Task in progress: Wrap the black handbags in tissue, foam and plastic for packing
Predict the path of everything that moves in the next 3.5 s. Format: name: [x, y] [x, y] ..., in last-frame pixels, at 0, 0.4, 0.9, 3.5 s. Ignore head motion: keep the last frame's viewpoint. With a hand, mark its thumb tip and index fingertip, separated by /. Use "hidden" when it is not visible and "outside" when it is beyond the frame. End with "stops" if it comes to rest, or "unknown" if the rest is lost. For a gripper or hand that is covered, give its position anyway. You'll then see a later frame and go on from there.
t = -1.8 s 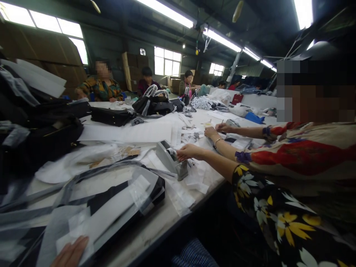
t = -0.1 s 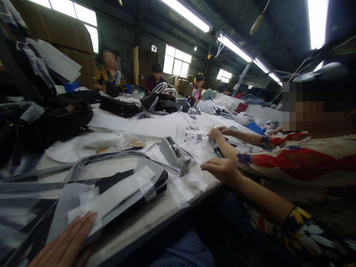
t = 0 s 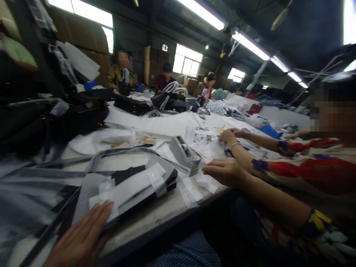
black handbag with foam wrapping: [123, 193] [120, 191] [130, 187] [139, 190]
strip of clear tape: hidden [133, 183] [115, 198] [116, 194]
left hand: [109, 227]/[113, 205] [99, 226]/[113, 203] [98, 226]/[114, 203] unknown
right hand: [207, 173]/[204, 175] [123, 196]/[131, 193] [113, 193]/[114, 190] [114, 178]/[116, 182]

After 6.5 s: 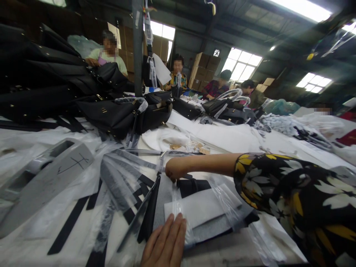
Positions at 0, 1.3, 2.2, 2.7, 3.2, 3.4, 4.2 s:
black handbag with foam wrapping: [199, 208] [187, 203] [197, 196] [225, 197] [245, 198] [263, 202] [207, 221]
brown hang tag with string: hidden hidden [208, 151] [207, 151] [210, 150] [211, 150] [288, 207]
left hand: [170, 246]/[185, 224] [177, 238]/[178, 214] [198, 148]/[195, 146] [203, 150]/[200, 146] unknown

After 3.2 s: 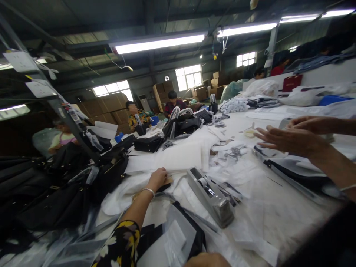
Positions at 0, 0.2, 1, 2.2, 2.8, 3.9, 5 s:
black handbag with foam wrapping: [170, 241] [168, 246] outside outside outside outside outside
brown hang tag with string: [166, 181] [166, 181] [149, 262] outside [135, 232] hidden hidden
right hand: [275, 138]/[271, 137] [228, 203]/[221, 205] [134, 226]/[138, 217] outside [123, 235]/[126, 237] [101, 258]/[106, 252] outside/[79, 246]

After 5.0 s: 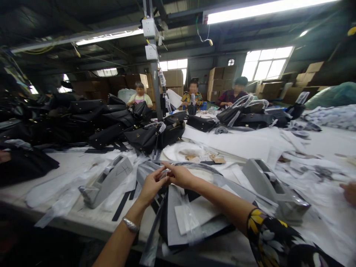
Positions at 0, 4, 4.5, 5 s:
rolled strap in plastic: [221, 130] [221, 128] [220, 118] [232, 139]
right hand: [169, 179]/[162, 163] [217, 131]/[218, 129] [217, 118]/[218, 118] [237, 143]/[230, 130]

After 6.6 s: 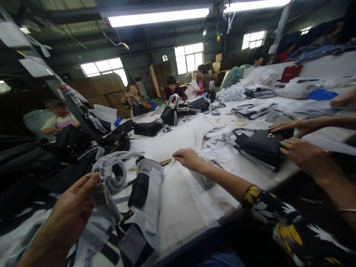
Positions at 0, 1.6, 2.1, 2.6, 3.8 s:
black handbag with foam wrapping: [142, 204] hidden hidden [137, 204] [123, 234]
rolled strap in plastic: [111, 175] hidden hidden [113, 184] [119, 173]
small flat tab in plastic: hidden [220, 158] [219, 156] [210, 141] hidden
right hand: [176, 159]/[172, 160] [226, 168]/[225, 166] [220, 159]/[222, 157] [213, 146]/[213, 149] [111, 179]/[119, 185]

